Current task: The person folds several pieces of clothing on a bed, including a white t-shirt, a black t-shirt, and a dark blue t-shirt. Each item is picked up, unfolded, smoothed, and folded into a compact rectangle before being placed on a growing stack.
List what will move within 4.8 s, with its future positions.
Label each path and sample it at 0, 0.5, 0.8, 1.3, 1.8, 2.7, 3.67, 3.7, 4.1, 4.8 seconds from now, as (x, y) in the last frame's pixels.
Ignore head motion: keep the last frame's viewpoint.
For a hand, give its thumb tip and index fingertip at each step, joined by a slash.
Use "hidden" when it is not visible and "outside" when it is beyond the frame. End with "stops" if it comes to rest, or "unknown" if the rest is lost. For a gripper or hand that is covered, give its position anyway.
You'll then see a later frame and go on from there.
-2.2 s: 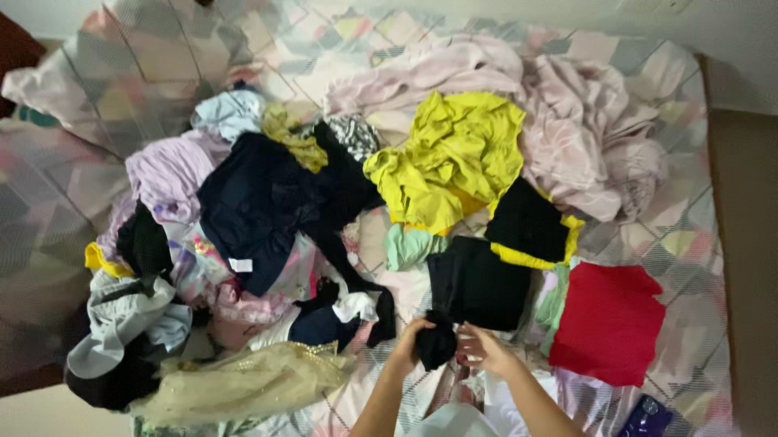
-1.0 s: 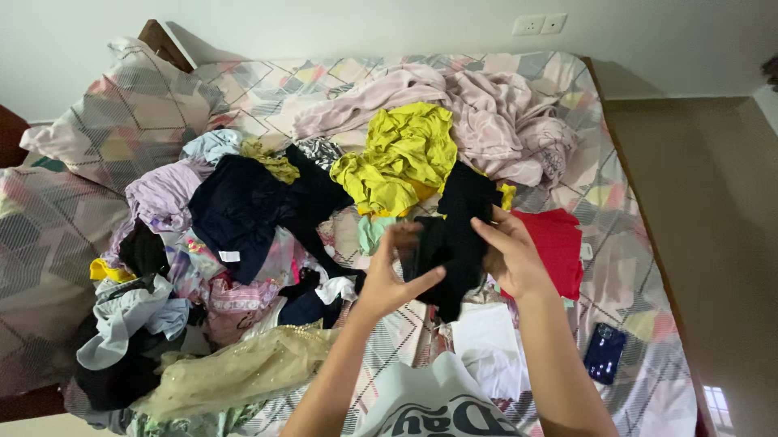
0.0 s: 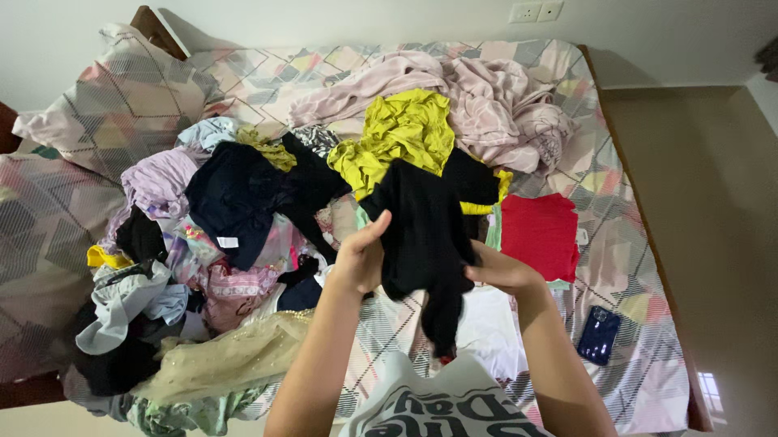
small black garment: (425, 240) (396, 218) (418, 215) (438, 214) (452, 233) (442, 213) (433, 197) (433, 197) (434, 236) (420, 234)
left hand: (384, 216)/(409, 208) (365, 202)/(379, 186) (340, 189)/(315, 217) (359, 203)/(360, 224) (342, 208)/(346, 214) (336, 204)/(317, 155) (436, 241)/(420, 163) (436, 236)/(420, 164) (426, 230)/(429, 192) (400, 208)/(400, 173)
right hand: (467, 269)/(445, 239) (446, 229)/(434, 233) (519, 175)/(518, 183) (537, 178)/(549, 196) (553, 197)/(553, 193) (568, 218)/(572, 167) (429, 241)/(435, 162) (429, 242)/(434, 163) (426, 266)/(413, 202) (444, 209)/(447, 207)

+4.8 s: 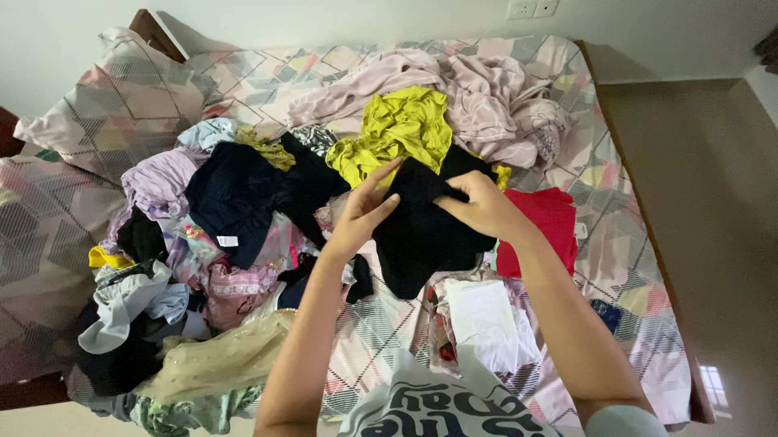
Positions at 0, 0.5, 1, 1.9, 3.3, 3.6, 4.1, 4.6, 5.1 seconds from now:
small black garment: (416, 228) (379, 225) (385, 262) (426, 276) (436, 225) stops
navy garment with white trim: (298, 291) (298, 291) (298, 291) (298, 291) (298, 291) (312, 285) (353, 234) (378, 210) (394, 228)
left hand: (394, 203)/(394, 167) (386, 239)/(410, 224) (374, 245)/(403, 228) (389, 262)/(418, 273) (343, 330)/(332, 324) (325, 311)/(317, 313) (347, 262)/(355, 246) (353, 205)/(371, 168) (322, 170)/(305, 154)
right hand: (438, 203)/(441, 201) (380, 234)/(386, 238) (374, 238)/(375, 241) (441, 266)/(444, 265) (451, 281)/(449, 284) (452, 276)/(450, 278) (411, 268)/(408, 265) (422, 239)/(415, 225) (442, 201)/(441, 191)

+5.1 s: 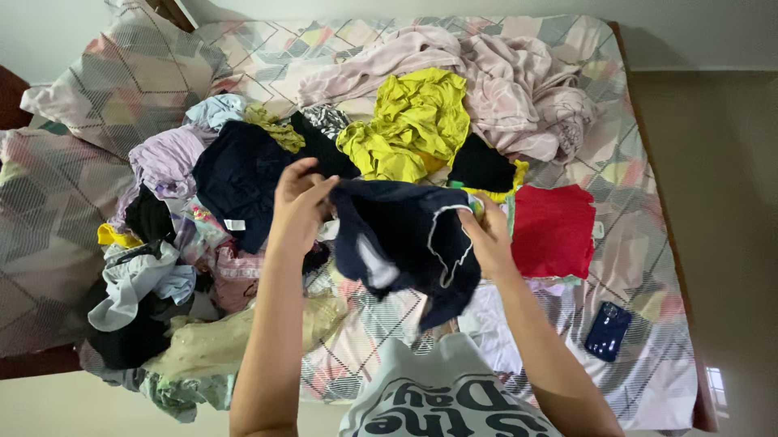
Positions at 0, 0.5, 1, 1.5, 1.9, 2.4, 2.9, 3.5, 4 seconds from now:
navy garment with white trim: (407, 243) (443, 265) (418, 249) (449, 228) (434, 244) (388, 305) (388, 305) (370, 297) (422, 232)
left hand: (333, 178)/(316, 157) (400, 237)/(404, 207) (402, 177)/(419, 182) (434, 278)/(384, 228) (408, 218)/(413, 227) (432, 238)/(435, 225) (392, 293)/(387, 291) (398, 280)/(398, 279) (417, 255)/(425, 241)
right hand: (458, 213)/(458, 201) (450, 228)/(447, 217) (452, 271)/(476, 202) (487, 189)/(467, 189) (488, 210)/(483, 192) (445, 244)/(430, 251) (438, 280)/(436, 285) (458, 304)/(453, 308) (476, 222)/(453, 237)

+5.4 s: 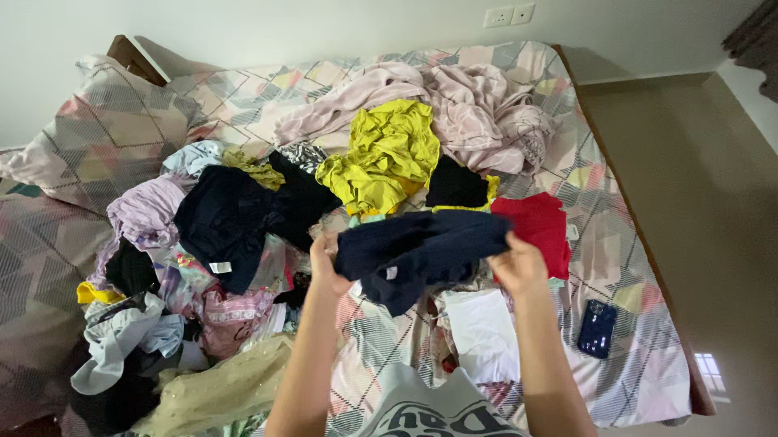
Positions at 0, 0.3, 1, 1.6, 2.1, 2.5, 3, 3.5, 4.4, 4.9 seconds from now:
navy garment with white trim: (419, 252) (426, 261) (399, 256) (420, 259) (421, 253) (437, 249) (428, 251) (394, 268) (384, 255) (379, 257)
left hand: (328, 234)/(352, 234) (345, 237)/(341, 235) (421, 193)/(433, 199) (364, 218)/(366, 216) (376, 228)/(367, 218) (411, 249)/(402, 201) (399, 255)/(409, 241) (363, 200)/(387, 203) (346, 196)/(380, 193) (340, 193)/(370, 189)
right hand: (511, 230)/(498, 223) (537, 220)/(532, 214) (429, 239)/(440, 203) (426, 229)/(429, 217) (453, 208)/(450, 203) (472, 202)/(470, 189) (461, 202)/(464, 180) (438, 225)/(431, 223) (407, 220)/(405, 208) (401, 247)/(396, 230)

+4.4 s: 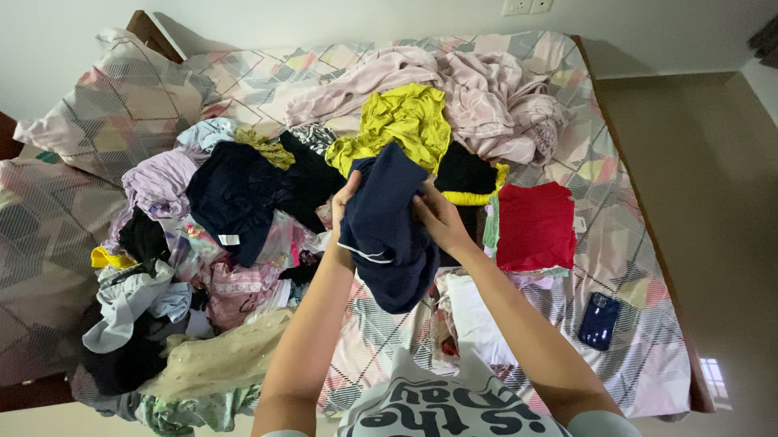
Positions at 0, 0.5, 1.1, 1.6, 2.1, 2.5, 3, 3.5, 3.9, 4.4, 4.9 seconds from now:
navy garment with white trim: (389, 228) (384, 231) (421, 209) (410, 237) (405, 233) (421, 219) (458, 246) (435, 253) (417, 236) (413, 207) (409, 204)
left hand: (355, 174)/(388, 172) (348, 170)/(378, 168) (368, 265)/(374, 259) (375, 189)/(400, 186) (354, 269)/(362, 249) (311, 245)/(310, 237) (422, 247)/(435, 172) (440, 231)/(446, 203) (419, 177)/(431, 189) (399, 154)/(421, 166) (372, 163)/(382, 168)
right hand: (414, 201)/(412, 189) (407, 228)/(403, 212) (499, 153)/(488, 155) (452, 191)/(466, 187) (465, 174)/(474, 199) (510, 181)/(505, 137) (461, 225)/(435, 182) (488, 194)/(473, 183) (456, 154)/(469, 149) (438, 196)/(438, 191) (518, 126)/(517, 119)

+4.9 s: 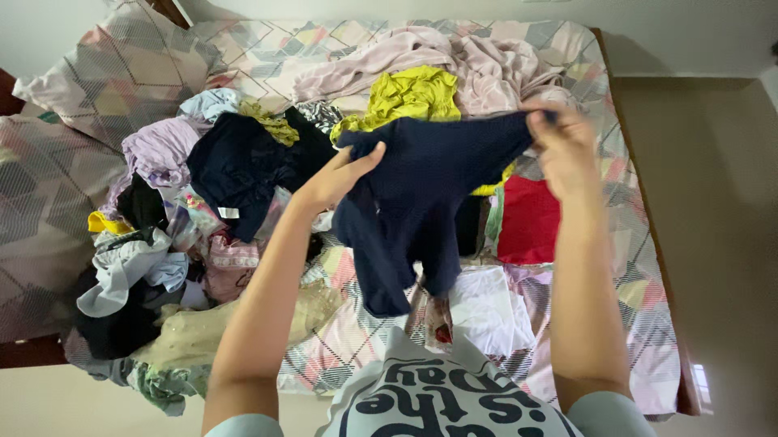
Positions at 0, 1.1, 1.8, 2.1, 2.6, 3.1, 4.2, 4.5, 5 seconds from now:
navy garment with white trim: (416, 194) (442, 230) (398, 215) (397, 203) (403, 209) (427, 194) (418, 216) (457, 200) (454, 180)
left hand: (380, 149)/(390, 155) (417, 258)/(406, 234) (363, 139)/(404, 142) (351, 137)/(403, 142) (361, 140)/(399, 144) (361, 150)/(367, 162) (418, 159)/(415, 148) (411, 226)/(409, 196) (371, 185)/(364, 155)
right hand: (533, 121)/(532, 114) (465, 145)/(465, 148) (453, 166)/(448, 163) (461, 163)/(458, 171) (441, 181)/(435, 161) (545, 124)/(569, 104) (440, 162)/(454, 164) (470, 122)/(466, 113) (533, 103)/(523, 95)

